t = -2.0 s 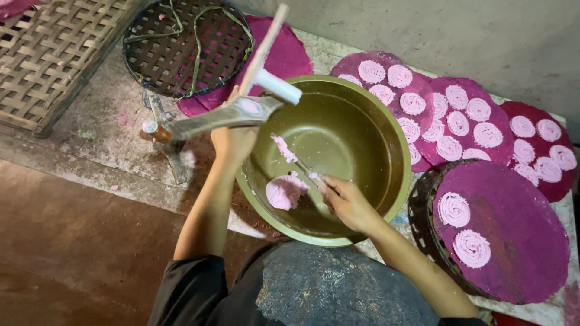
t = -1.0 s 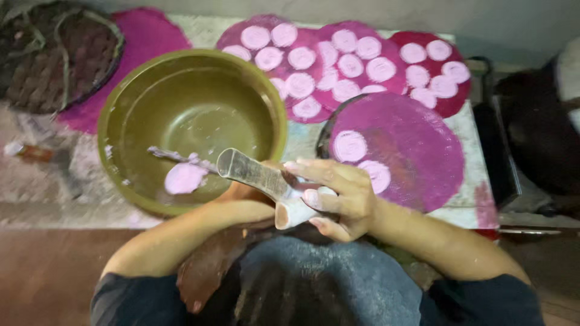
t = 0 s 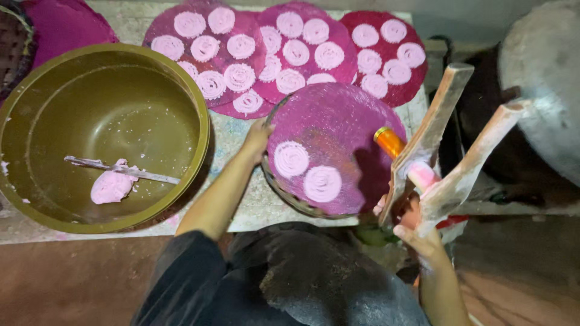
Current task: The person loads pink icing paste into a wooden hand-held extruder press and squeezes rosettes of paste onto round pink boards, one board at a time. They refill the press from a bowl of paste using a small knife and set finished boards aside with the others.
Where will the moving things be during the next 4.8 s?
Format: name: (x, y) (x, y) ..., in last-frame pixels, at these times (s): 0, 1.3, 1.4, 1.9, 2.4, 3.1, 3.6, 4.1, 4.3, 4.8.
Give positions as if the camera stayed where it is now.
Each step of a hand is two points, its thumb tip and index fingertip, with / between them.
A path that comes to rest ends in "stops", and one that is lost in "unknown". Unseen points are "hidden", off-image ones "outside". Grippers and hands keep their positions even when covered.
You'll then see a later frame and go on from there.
wooden extruder press: (430, 170) (307, 134) (311, 134) (316, 130) (317, 129) (325, 121) (329, 109) (329, 104) (341, 115) (346, 126)
left hand: (281, 117)/(285, 111) (246, 83)/(257, 85) (249, 83)/(260, 86) (243, 76)/(260, 79) (247, 75)/(263, 78) (258, 64)/(277, 67) (283, 88)/(301, 86) (280, 135)/(281, 122) (276, 149)/(279, 142) (270, 93)/(278, 76)
right hand: (398, 229)/(396, 185) (346, 156)/(347, 193) (351, 157)/(353, 192) (357, 153)/(356, 185) (356, 152)/(355, 186) (361, 142)/(366, 175) (355, 126)/(352, 154) (350, 126)/(342, 149) (368, 142)/(341, 150) (374, 153)/(350, 176)

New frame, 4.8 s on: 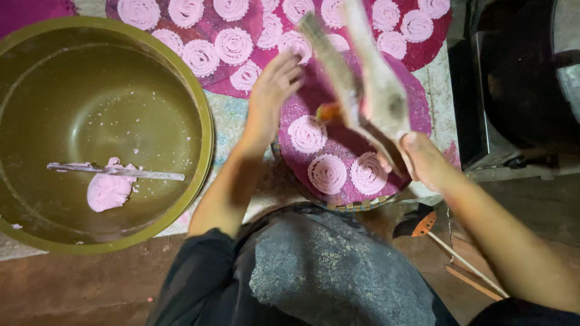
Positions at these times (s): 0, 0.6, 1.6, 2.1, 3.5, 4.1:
wooden extruder press: (372, 101) (342, 72) (360, 57) (356, 67) (350, 22) (412, 84)
left hand: (286, 70)/(292, 44) outside/(289, 5) outside outside/(304, 3) (324, 42)/(317, 13) (304, 103)/(304, 89)
right hand: (407, 134)/(374, 156) (375, 92)/(375, 119) (398, 79)/(401, 114) (391, 88)/(392, 121) (372, 41)/(366, 68) (435, 133)/(394, 135)

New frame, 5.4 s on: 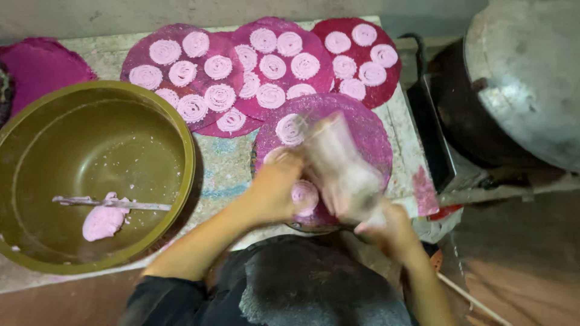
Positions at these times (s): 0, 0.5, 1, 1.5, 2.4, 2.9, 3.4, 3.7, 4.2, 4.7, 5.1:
wooden extruder press: (344, 177) (305, 297) (60, 250) (7, 204) (21, 198) (5, 192) (76, 192) (52, 182) (45, 173) (60, 167) (71, 176)
small knife: (112, 203) (112, 203) (112, 203) (129, 207) (144, 205) (130, 210) (106, 193) (42, 190) (17, 183) (20, 182) (58, 191)
left hand: (307, 197)/(305, 173) (286, 291)/(288, 269) (14, 301)/(95, 249) (38, 223)/(18, 212) (46, 202)/(25, 192) (34, 201)/outside (89, 209)/(71, 182) (63, 191)/(46, 165) (55, 187)/(35, 161) (71, 178)/(43, 150) (80, 185)/(65, 158)
right hand: (359, 230)/(368, 219) (341, 295)/(348, 262) (146, 185)/(133, 182) (127, 211)/(115, 198) (144, 212)/(139, 208) (133, 214)/(136, 212) (79, 207)/(71, 195) (59, 197)/(59, 189) (45, 181)/(39, 179) (43, 182)/(35, 181) (48, 204)/(39, 196)

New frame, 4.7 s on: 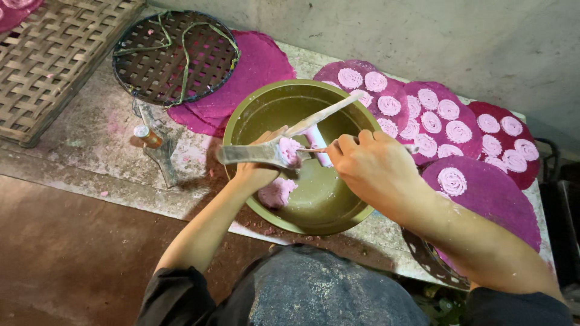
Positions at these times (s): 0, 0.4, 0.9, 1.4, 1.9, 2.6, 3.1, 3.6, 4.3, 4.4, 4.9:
wooden extruder press: (290, 143) (293, 153) (288, 144) (264, 120) (237, 93) (432, 245) (537, 253) (563, 267) (512, 219) (517, 223) (532, 223)
small knife: (331, 150) (329, 166) (317, 151) (305, 143) (282, 184) (286, 200) stops
left hand: (292, 155)/(287, 126) (296, 163)/(295, 138) (292, 161)/(288, 123) (273, 143)/(254, 104) (252, 115)/(242, 101) (409, 262)/(411, 233) (511, 282)/(531, 260) (526, 193)/(569, 186) (473, 157)/(482, 159) (476, 159)/(485, 162) (484, 153)/(493, 159)
right hand: (353, 158)/(351, 156) (318, 173)/(313, 164) (338, 164)/(329, 155) (316, 155)/(314, 142) (297, 196)/(286, 196) (495, 299)/(529, 269) outside/(568, 264) outside/(535, 307) (547, 257)/(510, 273) (555, 263)/(520, 278) (573, 261)/(541, 284)

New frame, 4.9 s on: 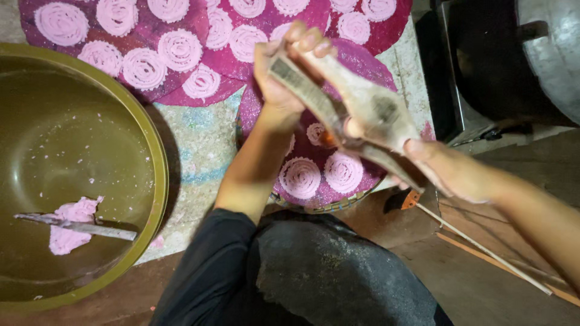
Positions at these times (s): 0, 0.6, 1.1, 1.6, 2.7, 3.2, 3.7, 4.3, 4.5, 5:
wooden extruder press: (362, 116) (373, 105) (361, 114) (397, 109) (440, 148) (451, 151) (452, 154) (412, 137) (413, 153) (410, 126)
left hand: (274, 39)/(289, 44) (287, 30)/(306, 31) (275, 33)/(294, 39) (316, 24)/(345, 18) (302, 112)/(304, 103) (291, 120)/(302, 106) (290, 127)/(300, 120) (345, 85)/(365, 55) (357, 43)/(412, 51) (361, 31)/(376, 48)
right hand: (413, 143)/(393, 172) (417, 134)/(401, 167) (403, 140)/(389, 174) (449, 152)/(415, 166) (456, 204)/(406, 162) (463, 208)/(408, 169) (465, 212)/(413, 169) (447, 179)/(405, 170) (444, 172)/(411, 181) (437, 154)/(427, 182)

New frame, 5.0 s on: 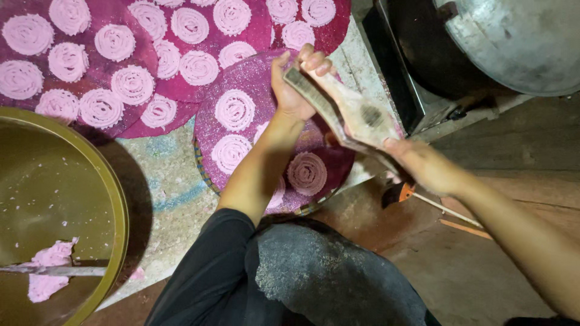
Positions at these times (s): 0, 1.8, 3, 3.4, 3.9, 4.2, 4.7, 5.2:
wooden extruder press: (355, 118) (457, 136) (323, 161) (302, 158) (309, 168) (300, 156) (298, 153) (300, 142)
small scrap of pink paste: hidden (114, 177) (33, 249) stops
left hand: (285, 38)/(302, 51) (123, 183)/(115, 165) (203, 109)/(266, 88) (201, 121)/(232, 126) (198, 134)/(231, 138) (188, 117)/(225, 122) (183, 114)/(219, 118) (193, 97)/(224, 107)
right hand: (390, 141)/(390, 169) (469, 183)/(429, 147) (371, 159)/(352, 185) (344, 169)/(352, 189) (358, 177)/(374, 203) (354, 170)/(366, 195) (346, 169)/(355, 192) (346, 160)/(360, 184)

